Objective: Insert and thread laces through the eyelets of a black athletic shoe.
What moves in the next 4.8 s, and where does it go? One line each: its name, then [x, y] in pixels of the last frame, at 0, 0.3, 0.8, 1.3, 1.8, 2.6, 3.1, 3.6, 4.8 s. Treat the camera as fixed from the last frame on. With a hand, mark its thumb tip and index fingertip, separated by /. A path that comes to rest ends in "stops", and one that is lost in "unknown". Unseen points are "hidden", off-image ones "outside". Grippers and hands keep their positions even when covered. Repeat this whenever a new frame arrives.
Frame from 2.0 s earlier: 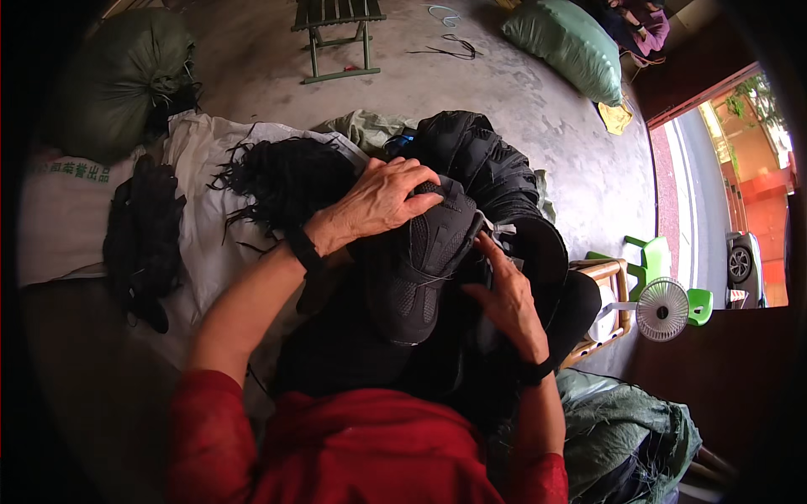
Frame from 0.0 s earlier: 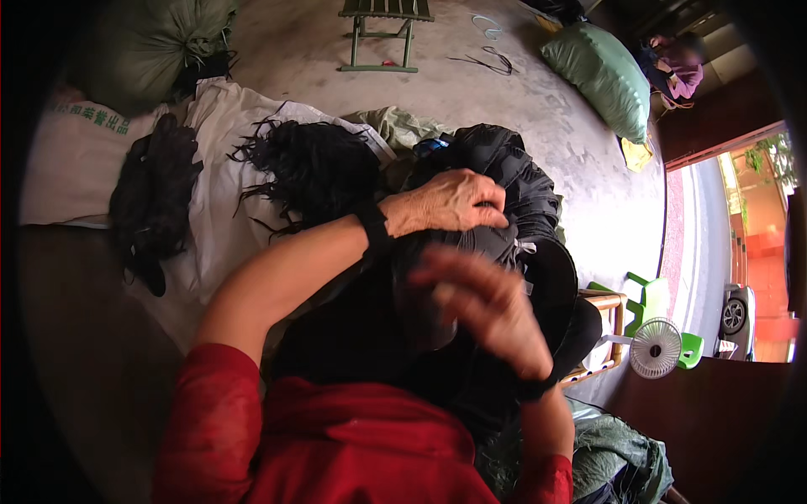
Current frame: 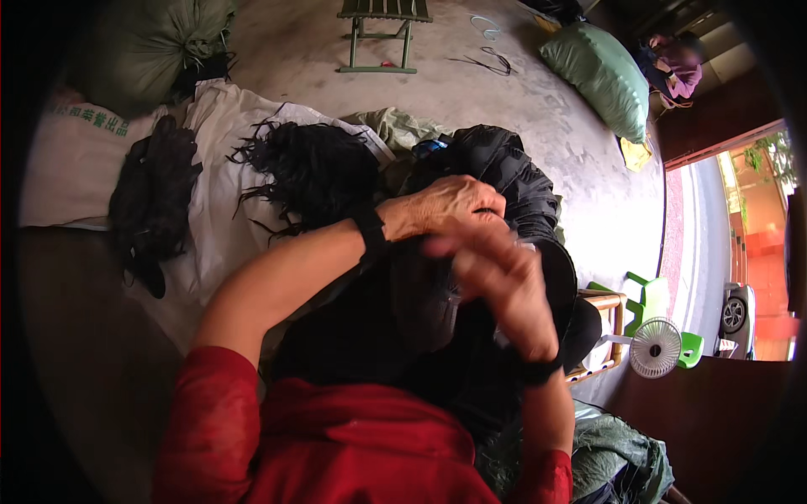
black athletic shoe upper: [431, 280] [453, 270] [444, 275] [449, 268] [432, 273] [430, 246] [437, 247] [451, 246] [446, 242]
black shoelace: hidden [499, 176] [478, 190] [478, 196] hidden hidden hidden hidden [188, 210]
left hand: [499, 236]/[493, 218] [484, 183]/[491, 176] [464, 164]/[471, 155] [467, 182]/[463, 184] [462, 173]/[470, 167] [460, 171]/[473, 163] [429, 254]/[442, 251] [444, 267]/[459, 257] [136, 188]/[137, 176]
right hand: [458, 259]/[451, 221] [514, 182]/[505, 161] [490, 212]/[485, 194] [504, 202]/[499, 198] [477, 206]/[472, 202] [512, 389]/[511, 386] [539, 325]/[538, 318] [521, 397]/[518, 390] [658, 363]/[660, 354]

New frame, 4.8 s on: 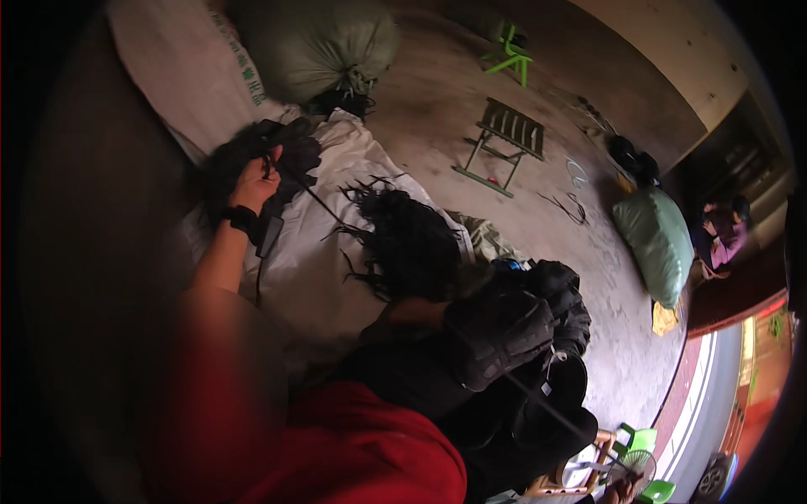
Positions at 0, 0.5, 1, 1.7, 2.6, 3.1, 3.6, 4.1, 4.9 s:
black shoelace: [325, 208] [167, 191] [354, 455] [499, 358] stops
left hand: [266, 156]/[273, 148] [165, 163]/[170, 162] [267, 154]/[271, 156] [492, 358]/[502, 345] [501, 353]/[505, 347] [500, 351]/[504, 343] [502, 352]/[503, 342] [496, 352]/[499, 345] [498, 346]/[500, 338]
right hand: [631, 480]/[634, 473] outside [638, 465]/[642, 450] [504, 374]/[506, 369] [510, 367]/[507, 369] [516, 360]/[509, 369] [518, 363]/[515, 368] [507, 365]/[507, 368] [508, 362]/[503, 363]

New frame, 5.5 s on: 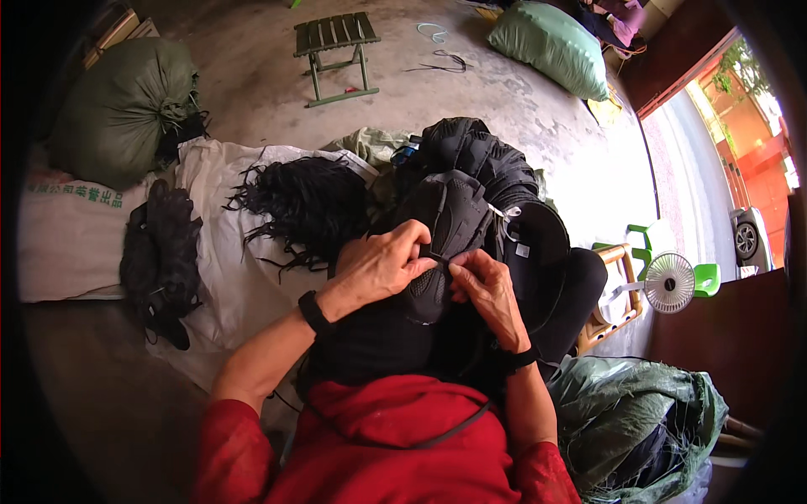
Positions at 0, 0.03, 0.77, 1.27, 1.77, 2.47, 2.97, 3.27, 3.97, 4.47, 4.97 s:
black shoelace: [439, 258] [439, 257] [429, 250] [433, 251] [452, 257] [451, 261] [450, 258] [440, 256] [457, 257] [460, 253] [475, 253]
left hand: [427, 254]/[420, 242] [430, 257]/[423, 243] [146, 202]/[148, 196] [65, 257]/[67, 260] [151, 197]/[153, 188] [429, 257]/[428, 251] [424, 255]/[420, 250] [407, 242]/[406, 241] [419, 258]/[416, 255] [430, 246]/[424, 243] [444, 272]/[433, 269]
right hand: [453, 265]/[452, 268] [451, 265]/[452, 269] [684, 313]/[682, 296] [741, 383]/[743, 372] [699, 338]/[701, 322] [471, 275]/[469, 275] [470, 268]/[476, 273] [463, 266]/[469, 269] [470, 270]/[470, 265] [461, 275]/[466, 252] [456, 288]/[468, 282]

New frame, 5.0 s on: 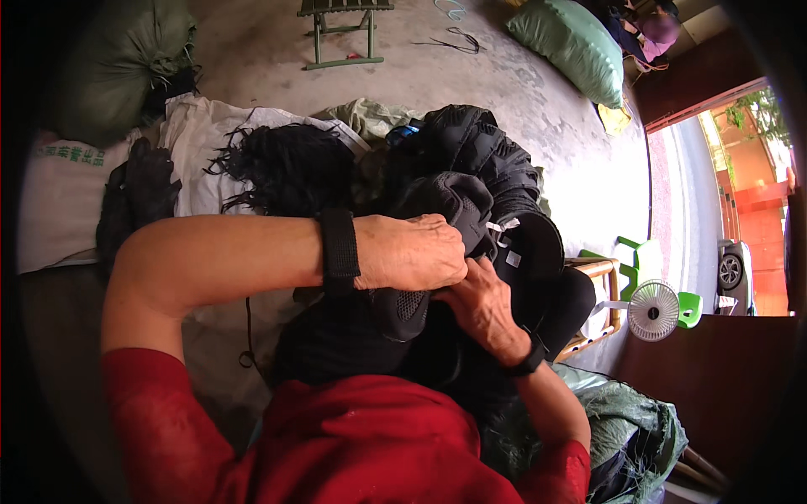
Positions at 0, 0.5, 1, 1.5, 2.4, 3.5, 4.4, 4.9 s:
black athletic shoe upper: [435, 246] [435, 244] [435, 240] [442, 240] [432, 238] [447, 232] [435, 241] [432, 236]
black shoelace: [467, 262] [462, 269] [462, 269] [528, 287] [458, 263] [555, 287] [492, 266] [538, 227]
left hand: [431, 281]/[419, 276] [440, 285]/[429, 283] [436, 277]/[424, 274] [427, 274]/[416, 274] [472, 217]/[467, 221] [424, 306]/[451, 244] [432, 303]/[463, 234] [430, 292]/[454, 226]
right hand: [441, 294]/[454, 289] [446, 281]/[448, 284] [453, 272]/[460, 266] [684, 353]/[679, 350] [399, 302]/[398, 294] [741, 364]/[749, 351] [511, 275]/[496, 290] [609, 212]/[595, 203]

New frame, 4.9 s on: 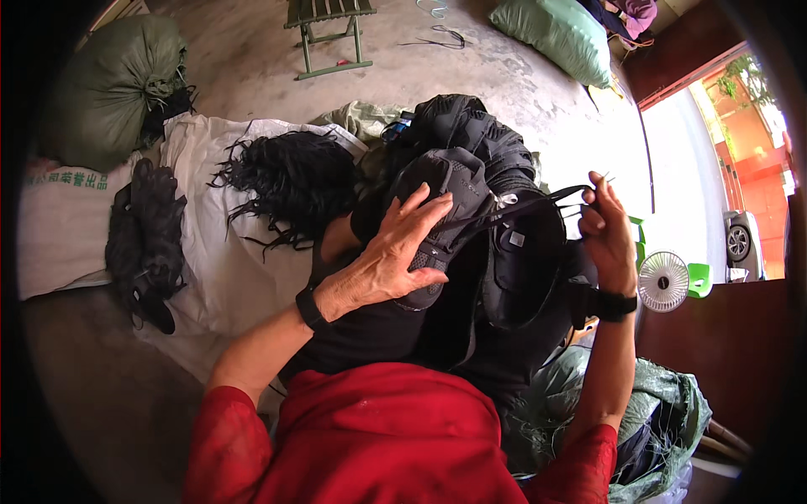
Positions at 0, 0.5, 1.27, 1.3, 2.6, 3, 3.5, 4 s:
black shoelace: [536, 203] [525, 229] [491, 241] [492, 242] [505, 237] [502, 240] [440, 243] [456, 227]
left hand: [435, 274]/[451, 204] [454, 257]/[479, 231] [428, 264]/[446, 257] [431, 266]/[447, 260] [410, 240]/[433, 220] [416, 252]/[446, 226] [411, 261]/[425, 229] [416, 252]/[434, 230]
right hand: [603, 180]/[589, 174] [578, 221]/[563, 217] [544, 236]/[530, 233] [544, 237]/[530, 233] [628, 228]/[618, 218] [589, 227]/[580, 226] [462, 248]/[459, 242] [477, 239]/[471, 229]

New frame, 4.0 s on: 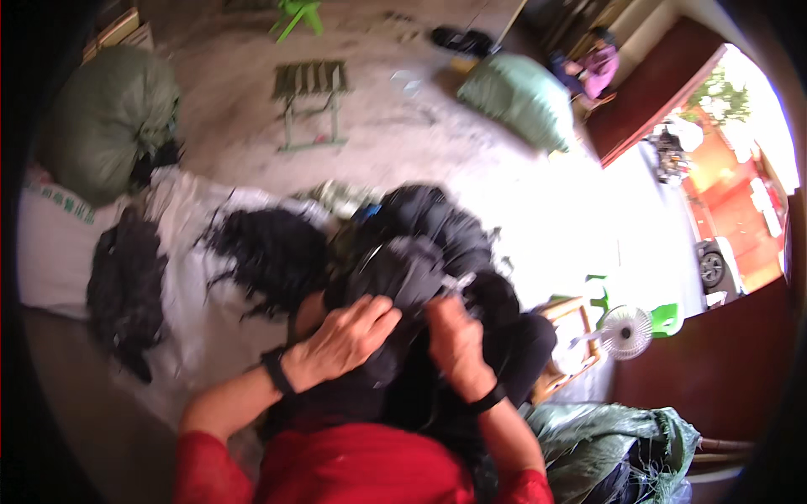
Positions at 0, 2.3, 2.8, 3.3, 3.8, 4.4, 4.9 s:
black athletic shoe upper: [401, 296] [393, 297] [392, 302] [387, 312] [395, 309] [398, 305] [400, 301]
black shoelace: [414, 309] [592, 277] [416, 329] [361, 317] [371, 320] [386, 322] [405, 326]
left hand: [378, 331]/[393, 313] [427, 313]/[420, 303] [280, 204]/[290, 208] [75, 213]/[82, 205] [78, 247]/[86, 243] [367, 303]/[366, 290] [378, 317]/[379, 313]

